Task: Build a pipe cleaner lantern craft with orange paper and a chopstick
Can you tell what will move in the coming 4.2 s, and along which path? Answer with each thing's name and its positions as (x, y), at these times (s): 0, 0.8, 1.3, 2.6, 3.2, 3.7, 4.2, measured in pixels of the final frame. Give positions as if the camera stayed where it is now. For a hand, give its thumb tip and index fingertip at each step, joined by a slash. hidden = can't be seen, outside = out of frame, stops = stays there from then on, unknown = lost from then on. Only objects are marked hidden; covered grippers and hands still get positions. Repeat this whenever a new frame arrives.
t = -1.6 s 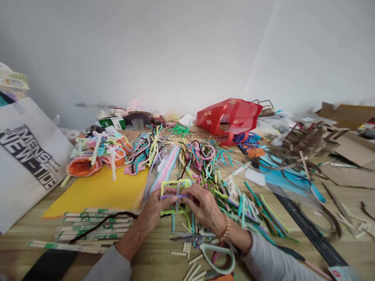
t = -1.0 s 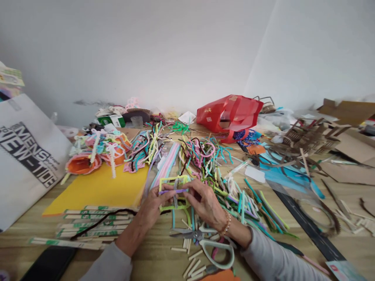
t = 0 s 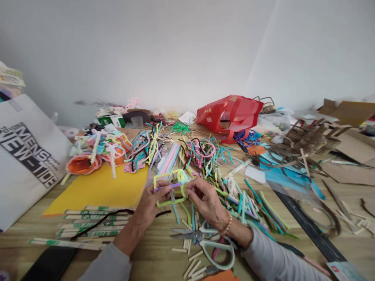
yellow-green pipe cleaner lantern frame: (171, 187) (177, 193) (177, 194) (168, 185) stops
left hand: (171, 188)/(169, 186) (181, 198)/(179, 199) (181, 200)/(179, 203) (169, 184)/(167, 182) stops
right hand: (189, 191)/(186, 193) (183, 198)/(188, 200) (183, 199)/(187, 201) (190, 197)/(190, 199) (191, 204)/(189, 205) (206, 209)/(207, 212) (239, 197)/(238, 200)

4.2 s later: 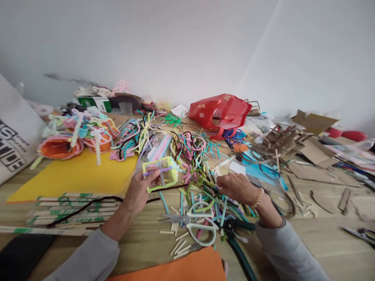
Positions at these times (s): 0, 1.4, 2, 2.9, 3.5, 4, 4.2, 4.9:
yellow-green pipe cleaner lantern frame: (161, 174) (168, 180) (167, 180) (164, 179) (165, 181) (163, 180) (163, 179) (156, 171)
short purple pipe cleaner: hidden (224, 206) (209, 201) (172, 176) stops
left hand: (161, 172)/(158, 170) (169, 178)/(168, 178) (169, 179)/(167, 178) (168, 178)/(166, 177) (171, 180)/(168, 174) (169, 180)/(167, 179) (169, 180)/(167, 178) (165, 182)/(168, 181)
right hand: (223, 187)/(223, 189) (225, 206)/(230, 215) (210, 202)/(203, 200) (179, 180)/(178, 183) (175, 182)/(174, 185) (172, 184)/(170, 183) (173, 183)/(171, 187) (168, 179)/(171, 187)

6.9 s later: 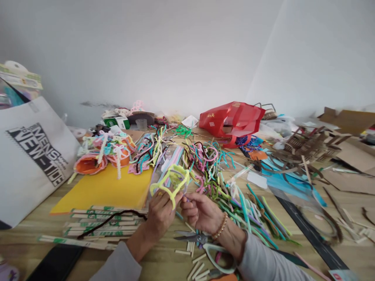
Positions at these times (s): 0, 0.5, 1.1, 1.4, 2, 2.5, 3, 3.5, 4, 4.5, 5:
yellow-green pipe cleaner lantern frame: (171, 184) (173, 187) (170, 184) (170, 184) (177, 186) (171, 187) (171, 187) (172, 189) (172, 190) (172, 190) (174, 195)
short purple pipe cleaner: (186, 199) (188, 199) (190, 200) (191, 202) (183, 193) (173, 183) (172, 184) (173, 185) (174, 185) (175, 185) hidden
white-handled scissors: (204, 243) (204, 243) (204, 243) (204, 243) (204, 243) (204, 243) (207, 243) (213, 212) (207, 209) (201, 206) (194, 202)
left hand: (178, 198)/(185, 194) (181, 197)/(185, 199) (177, 196)/(184, 195) (177, 197)/(184, 195) (181, 194)/(182, 193) (170, 182)/(169, 180) (166, 180)/(170, 178) (169, 181)/(173, 178) (170, 182)/(175, 179) (170, 181)/(175, 180) (175, 185)/(181, 183)
right hand: (186, 196)/(186, 202) (188, 201)/(187, 208) (185, 192)/(185, 205) (185, 196)/(185, 203) (186, 200)/(186, 200) (213, 247)/(202, 240) (222, 248)/(203, 239) (219, 223)/(209, 209) unknown

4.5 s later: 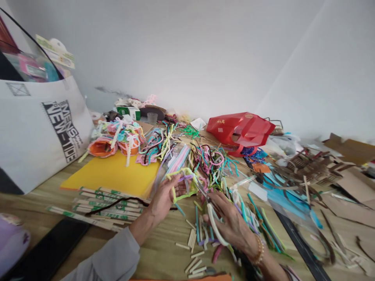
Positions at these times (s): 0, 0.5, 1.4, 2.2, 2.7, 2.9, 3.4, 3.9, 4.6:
yellow-green pipe cleaner lantern frame: (183, 185) (185, 189) (188, 192) (185, 193) (185, 190) (184, 188) (186, 184) (194, 188) (198, 186)
short purple pipe cleaner: (186, 180) hidden hidden (191, 189) (189, 185) (188, 184) (190, 181) (199, 184) (200, 185)
white-handled scissors: (209, 205) (202, 199) (198, 203) (197, 204) (209, 201) (214, 214) (204, 236) (211, 235) (211, 235)
left hand: (183, 176)/(186, 176) (188, 180)/(191, 180) (193, 187)/(192, 186) (198, 194)/(195, 186) (186, 179)/(190, 180) (187, 180)/(189, 179) (188, 184)/(188, 179) (191, 190)/(195, 183) (192, 195)/(193, 190)
right hand: (207, 216)/(204, 198) (203, 210)/(200, 194) (200, 209)/(198, 196) (200, 210)/(192, 199) (207, 210)/(205, 200) (214, 225)/(210, 217) (214, 245)/(203, 235) (208, 208)/(206, 172) (204, 196)/(209, 172)

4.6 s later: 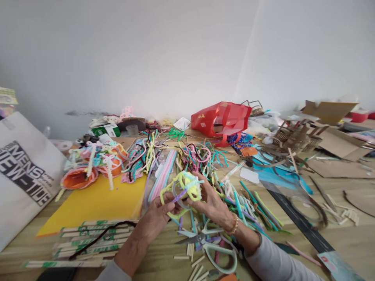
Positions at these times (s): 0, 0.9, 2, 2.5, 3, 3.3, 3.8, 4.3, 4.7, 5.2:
yellow-green pipe cleaner lantern frame: (181, 194) (179, 195) (185, 193) (192, 185) (194, 182) (194, 182) (194, 183) (193, 184) (193, 185) (194, 182)
white-handled scissors: (204, 241) (204, 241) (204, 241) (204, 241) (204, 241) (211, 245) stops
long wavy dark brown pipe cleaner: (113, 226) (113, 226) (113, 226) (113, 226) (121, 241) (132, 232) (115, 258) stops
short dark brown pipe cleaner: hidden hidden hidden hidden (169, 209) (169, 209) (176, 205) (191, 220) (190, 212) (188, 216)
left hand: (175, 206)/(178, 199) (171, 201)/(169, 197) (172, 192)/(177, 192) (177, 202)/(181, 203) (196, 243)/(199, 213) (204, 254)/(205, 217) (171, 214)/(177, 205) (186, 230)/(190, 232) (179, 228)/(189, 228) (177, 220)/(187, 219)
right hand: (188, 203)/(192, 176) (196, 196)/(189, 176) (198, 183)/(188, 183) (202, 177)/(196, 177) (206, 174)/(198, 174) (205, 174)/(197, 174) (206, 175)/(198, 174) (204, 175)/(196, 175) (203, 176)/(196, 176) (205, 174)/(197, 175)

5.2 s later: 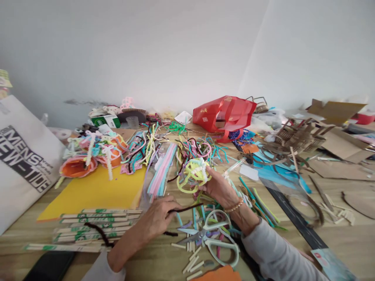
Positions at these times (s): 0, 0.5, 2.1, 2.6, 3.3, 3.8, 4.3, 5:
yellow-green pipe cleaner lantern frame: (193, 176) (186, 184) (181, 193) stops
short dark brown pipe cleaner: (185, 208) (198, 243) (177, 224) (177, 238) (184, 239) stops
white pipe cleaner: hidden hidden hidden hidden hidden (207, 161) (216, 153) (238, 163)
left hand: (174, 212)/(184, 212) (181, 242)/(188, 243) (170, 224)/(169, 219) (164, 195)/(155, 210) (164, 191)/(153, 206) (167, 193)/(161, 199) (174, 199)/(169, 183) (149, 185)/(155, 183)
right hand: (205, 168)/(196, 169) (197, 175)/(191, 176) (183, 233)/(184, 234) (194, 237)/(200, 238) (204, 170)/(201, 170) (207, 166)/(205, 169) (229, 144)/(228, 156) (300, 163)/(290, 167)

